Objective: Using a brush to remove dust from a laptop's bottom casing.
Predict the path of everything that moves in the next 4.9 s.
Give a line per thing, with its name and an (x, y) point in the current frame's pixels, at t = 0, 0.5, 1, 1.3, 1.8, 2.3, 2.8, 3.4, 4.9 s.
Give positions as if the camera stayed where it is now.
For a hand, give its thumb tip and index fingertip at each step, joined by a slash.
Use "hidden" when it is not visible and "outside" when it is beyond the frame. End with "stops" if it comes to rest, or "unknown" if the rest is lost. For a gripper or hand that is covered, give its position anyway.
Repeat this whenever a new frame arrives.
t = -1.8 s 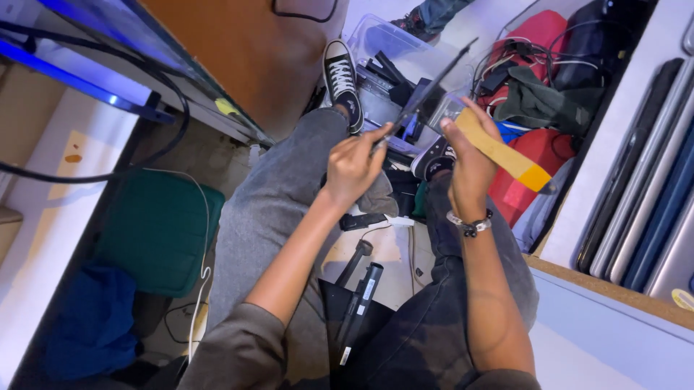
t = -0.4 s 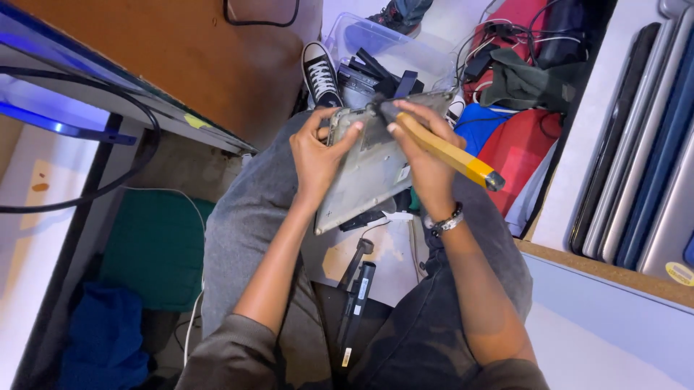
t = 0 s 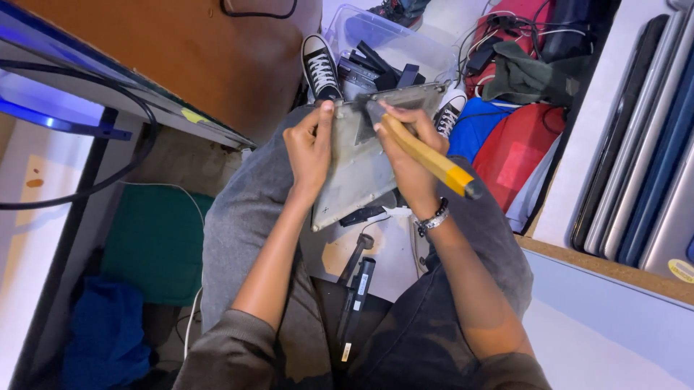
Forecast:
grey laptop bottom cover: (374, 152) (390, 151) (389, 141) (383, 136) (379, 143) (399, 143) (425, 132) (418, 134) (397, 134)
yellow-handled paintbrush: (423, 149) (394, 171) (434, 161) (401, 170) (392, 166) (404, 140) (373, 183) (378, 174) (398, 152)
left hand: (328, 105)/(335, 135) (325, 105)/(323, 149) (335, 115)/(332, 155) (334, 116)/(333, 152) (321, 116)/(321, 154) (302, 95)/(303, 138) (277, 79)/(298, 102) (282, 84)/(303, 113) (292, 97)/(300, 139)
right hand: (378, 124)/(390, 115) (343, 156)/(355, 144) (407, 119)/(416, 117) (372, 147)/(374, 144) (359, 159)/(361, 149) (365, 129)/(369, 97) (356, 204)/(334, 190) (353, 192)/(333, 175) (374, 133)/(377, 123)

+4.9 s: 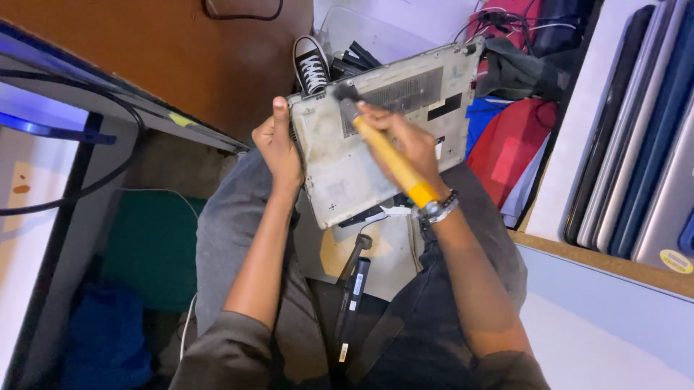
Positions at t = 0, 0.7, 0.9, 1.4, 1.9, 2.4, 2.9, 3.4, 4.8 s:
grey laptop bottom cover: (386, 134) (381, 135) (375, 135) (382, 132) (387, 141) (406, 139) (407, 150) (393, 158) (384, 159)
yellow-handled paintbrush: (386, 152) (440, 109) (413, 126) (432, 114) (526, 65) (547, 72) (516, 65) (460, 75) (378, 130)
left hand: (279, 99)/(289, 142) (285, 102)/(292, 146) (290, 105)/(294, 150) (278, 107)/(281, 140) (278, 106)/(280, 142) (262, 101)/(278, 132) (338, 119)/(333, 99) (377, 150)/(375, 139) (363, 139)/(354, 143)
right hand: (362, 133)/(364, 123) (410, 100)/(421, 90) (379, 119)/(387, 109) (398, 113)/(408, 96) (502, 56)/(501, 79) (543, 59)/(534, 67) (493, 67)/(492, 77) (431, 84)/(437, 97) (375, 126)/(364, 104)

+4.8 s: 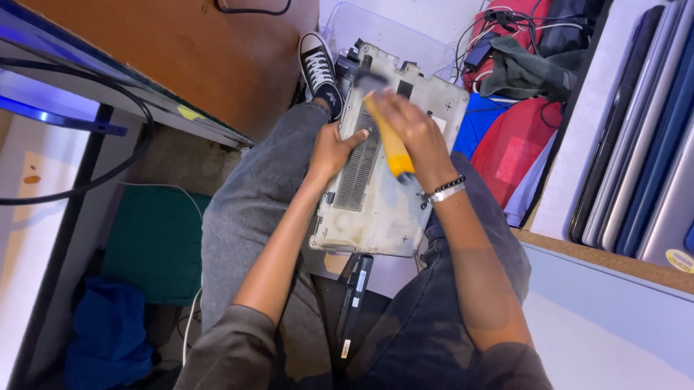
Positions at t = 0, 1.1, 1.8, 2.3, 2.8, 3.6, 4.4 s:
grey laptop bottom cover: (390, 157) (387, 156) (388, 151) (377, 133) (373, 135) (374, 130) (341, 92)
yellow-handled paintbrush: (386, 128) (380, 128) (388, 112) (384, 144) (381, 135) (434, 101) (353, 160)
left hand: (369, 137)/(360, 141) (361, 136)/(354, 136) (360, 135)/(353, 133) (330, 101)/(332, 137) (329, 98)/(323, 136) (370, 134)/(347, 131) (281, 94)/(298, 127)
right hand: (383, 123)/(374, 101) (379, 128)/(363, 104) (379, 108)/(375, 89) (354, 136)/(349, 113) (357, 134)/(353, 110) (400, 84)/(416, 66) (323, 155)/(315, 127)

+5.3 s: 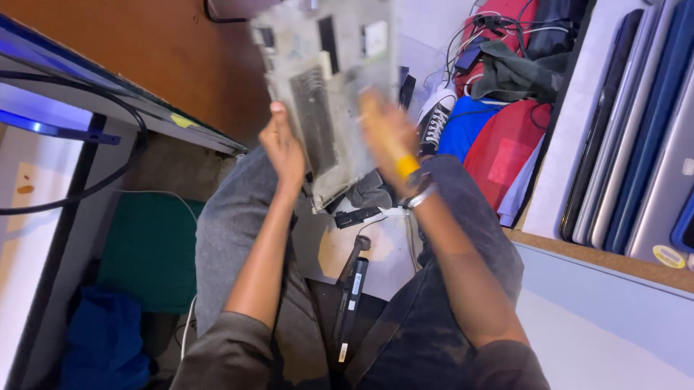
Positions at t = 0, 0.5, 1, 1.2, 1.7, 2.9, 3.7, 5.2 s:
grey laptop bottom cover: (338, 95) (314, 90) (286, 81) (283, 73) (268, 71) (270, 70) (317, 83) (375, 134)
yellow-handled paintbrush: (385, 132) (390, 127) (369, 138) (327, 200) (331, 191) (330, 178) (368, 138) (443, 108)
left hand: (275, 109)/(293, 138) (242, 109)/(271, 141) (221, 114)/(257, 140) (218, 108)/(254, 133) (213, 111)/(245, 134) (211, 115)/(244, 135) (249, 100)/(275, 130) (362, 131)/(347, 123)
right hand: (375, 111)/(375, 106) (372, 112)/(374, 105) (373, 129)/(369, 111) (307, 190)/(302, 165) (314, 180)/(312, 158) (317, 169)/(313, 145) (373, 128)/(339, 132) (413, 94)/(414, 59)

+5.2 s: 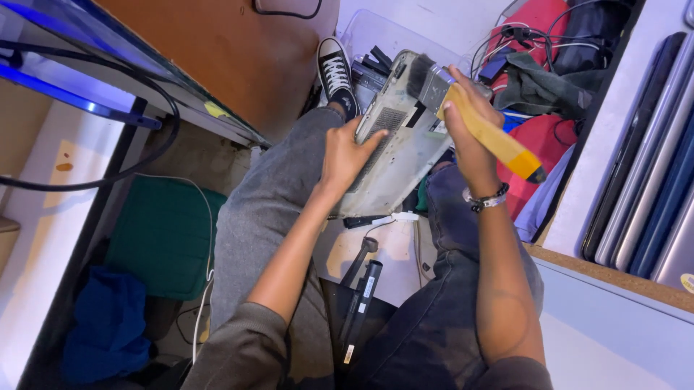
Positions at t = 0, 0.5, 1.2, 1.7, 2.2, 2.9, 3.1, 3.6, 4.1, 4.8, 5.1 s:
grey laptop bottom cover: (399, 139) (398, 134) (396, 127) (391, 124) (395, 123) (391, 125) (398, 122) (389, 136) (384, 138) (386, 142) (387, 146)
yellow-handled paintbrush: (475, 119) (438, 139) (430, 162) (438, 147) (447, 142) (441, 144) (477, 135) (452, 137) (432, 145) (433, 158) (408, 152)
left hand: (387, 134)/(371, 125) (381, 133)/(371, 127) (378, 138)/(375, 130) (375, 139)/(374, 133) (374, 139)/(371, 133) (371, 147)/(373, 135) (370, 146)/(371, 135) (375, 142)/(369, 136) (370, 141)/(362, 134) (371, 146)/(367, 142) (372, 147)/(368, 145)
right hand: (446, 102)/(451, 67) (415, 123)/(415, 97) (406, 142)/(402, 119) (419, 130)/(419, 109) (411, 144)/(409, 125) (412, 161)/(418, 144) (448, 117)/(460, 82) (425, 117)/(432, 90) (407, 155)/(415, 129) (417, 150)/(419, 137) (400, 136)/(392, 110)

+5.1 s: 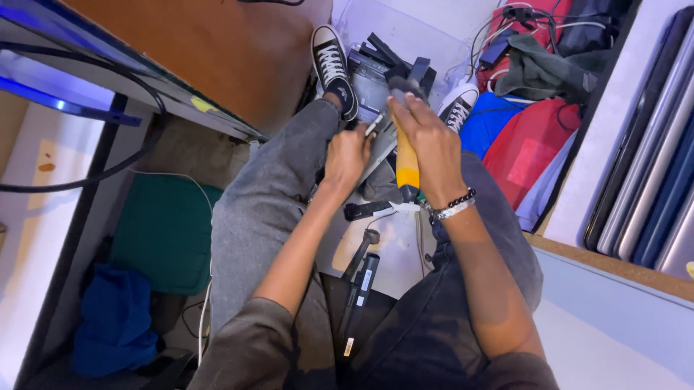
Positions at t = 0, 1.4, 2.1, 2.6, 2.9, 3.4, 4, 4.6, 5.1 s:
grey laptop bottom cover: (385, 135) (390, 146) (408, 153) (404, 145) (403, 137) (398, 123) (388, 121) (382, 107) (382, 106)
yellow-handled paintbrush: (406, 141) (456, 101) (439, 109) (436, 116) (470, 95) (489, 89) (386, 142) (381, 146) (457, 106)
left hand: (370, 137)/(366, 134) (370, 133)/(361, 133) (381, 137)/(372, 139) (369, 126)/(359, 136) (360, 119)/(356, 128) (349, 100)/(339, 135) (323, 97)/(332, 139) (300, 94)/(321, 133) (318, 100)/(315, 137)
right hand: (398, 124)/(388, 98) (441, 91)/(451, 67) (410, 88)/(421, 71) (403, 102)/(415, 85) (443, 82)/(450, 66) (479, 73)/(482, 59) (367, 128)/(366, 112) (361, 134)/(354, 118) (448, 96)/(444, 75)

